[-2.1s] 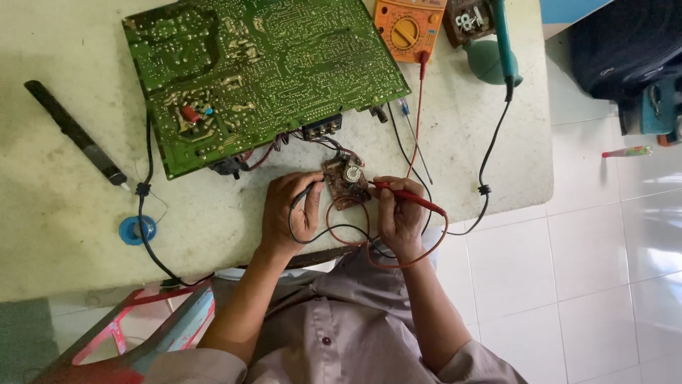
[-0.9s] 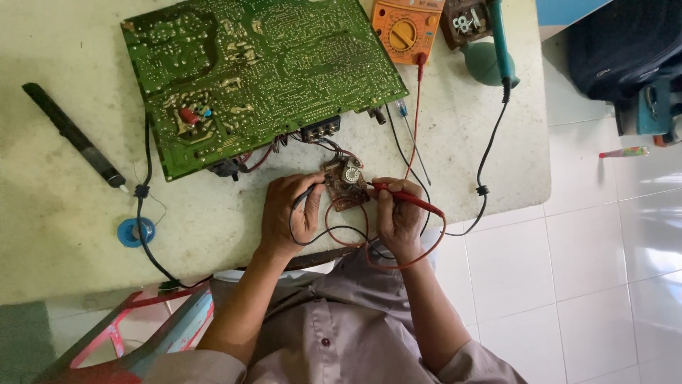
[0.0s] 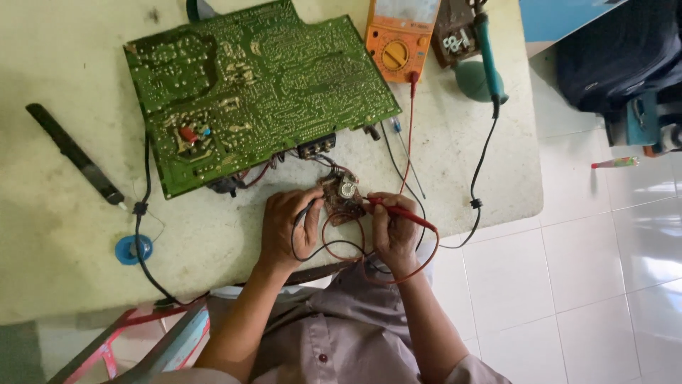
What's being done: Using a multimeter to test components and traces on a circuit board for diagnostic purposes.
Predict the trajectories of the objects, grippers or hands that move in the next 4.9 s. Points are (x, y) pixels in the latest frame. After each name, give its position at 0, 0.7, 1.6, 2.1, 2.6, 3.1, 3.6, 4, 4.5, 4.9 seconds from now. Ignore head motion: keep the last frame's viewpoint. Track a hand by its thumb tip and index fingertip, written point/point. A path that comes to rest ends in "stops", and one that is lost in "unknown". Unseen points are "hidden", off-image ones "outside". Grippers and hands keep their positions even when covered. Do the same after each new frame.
black multimeter probe: (307, 208) (304, 205) (302, 204) (302, 202) (299, 202) (298, 198) (296, 194) stops
left hand: (319, 204)/(322, 193) (319, 201)/(321, 193) (318, 198)/(321, 190) (317, 197)/(321, 190) (312, 194)/(318, 189) (313, 191)/(318, 187) (312, 188)/(316, 186) (310, 187)/(314, 187) (309, 187)/(314, 189) (304, 187)/(310, 186)

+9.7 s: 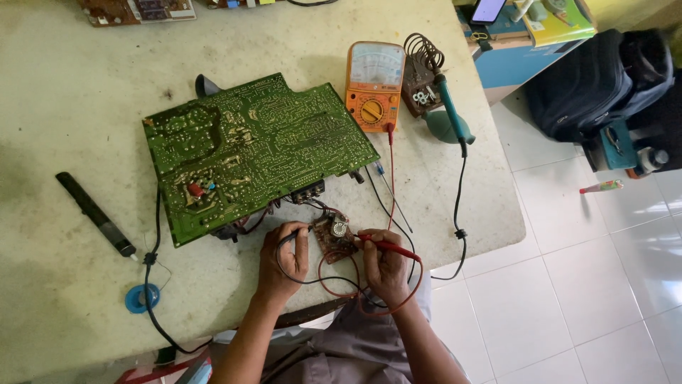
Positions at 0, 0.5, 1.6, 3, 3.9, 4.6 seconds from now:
red multimeter probe: (387, 245) (387, 245) (389, 244) (398, 248) (397, 249) (370, 249)
black multimeter probe: (291, 235) (292, 236) (290, 234) (278, 248) (284, 252) (253, 259)
left hand: (301, 229)/(308, 228) (300, 229)/(307, 228) (303, 228)/(307, 226) (290, 245)/(291, 233) (301, 244)/(300, 239) (270, 248)/(267, 244)
right hand: (367, 242)/(373, 238) (367, 243)/(373, 239) (367, 240)/(374, 237) (378, 231)/(380, 226) (377, 233)/(379, 227) (354, 231)/(353, 227)

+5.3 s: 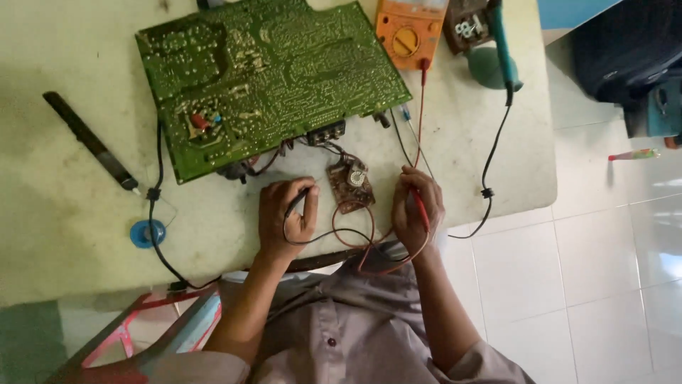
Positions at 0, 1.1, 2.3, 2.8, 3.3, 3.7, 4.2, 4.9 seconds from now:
red multimeter probe: (419, 204) (417, 214) (423, 214) (388, 254) (404, 276) (405, 304) (322, 256) (321, 234)
black multimeter probe: (296, 199) (307, 209) (305, 189) (336, 229) (363, 282) (380, 286) (451, 212) (402, 178)
left hand: (317, 187)/(314, 187) (330, 208)/(328, 203) (330, 186)/(323, 181) (357, 223)/(368, 204) (380, 263)/(389, 242) (376, 277)/(379, 255) (315, 241)/(319, 233) (334, 223)/(334, 214)
right hand: (401, 181)/(401, 180) (385, 206)/(401, 206) (393, 205)/(406, 203) (359, 255)/(374, 212) (374, 264)/(375, 223) (383, 285)/(385, 241) (444, 211)/(432, 200) (383, 182)/(389, 171)

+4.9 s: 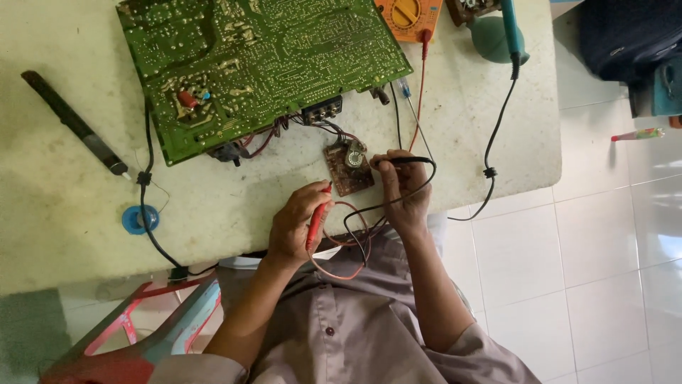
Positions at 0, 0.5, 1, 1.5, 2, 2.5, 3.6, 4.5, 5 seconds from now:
red multimeter probe: (318, 218) (319, 217) (302, 198) (316, 207) (338, 217) (333, 214) (335, 212) (327, 213) (328, 214)
black multimeter probe: (402, 160) (395, 157) (397, 141) (393, 141) (391, 134) stops
left hand: (331, 207)/(331, 198) (333, 207)/(331, 199) (325, 193)/(322, 185) (339, 201)/(334, 196) (359, 207)/(357, 200) (356, 203)/(353, 199) stops
right hand: (382, 164)/(388, 153) (375, 162)/(380, 150) (378, 152)/(378, 142) (375, 156)/(376, 143) (374, 150)/(372, 140) stops

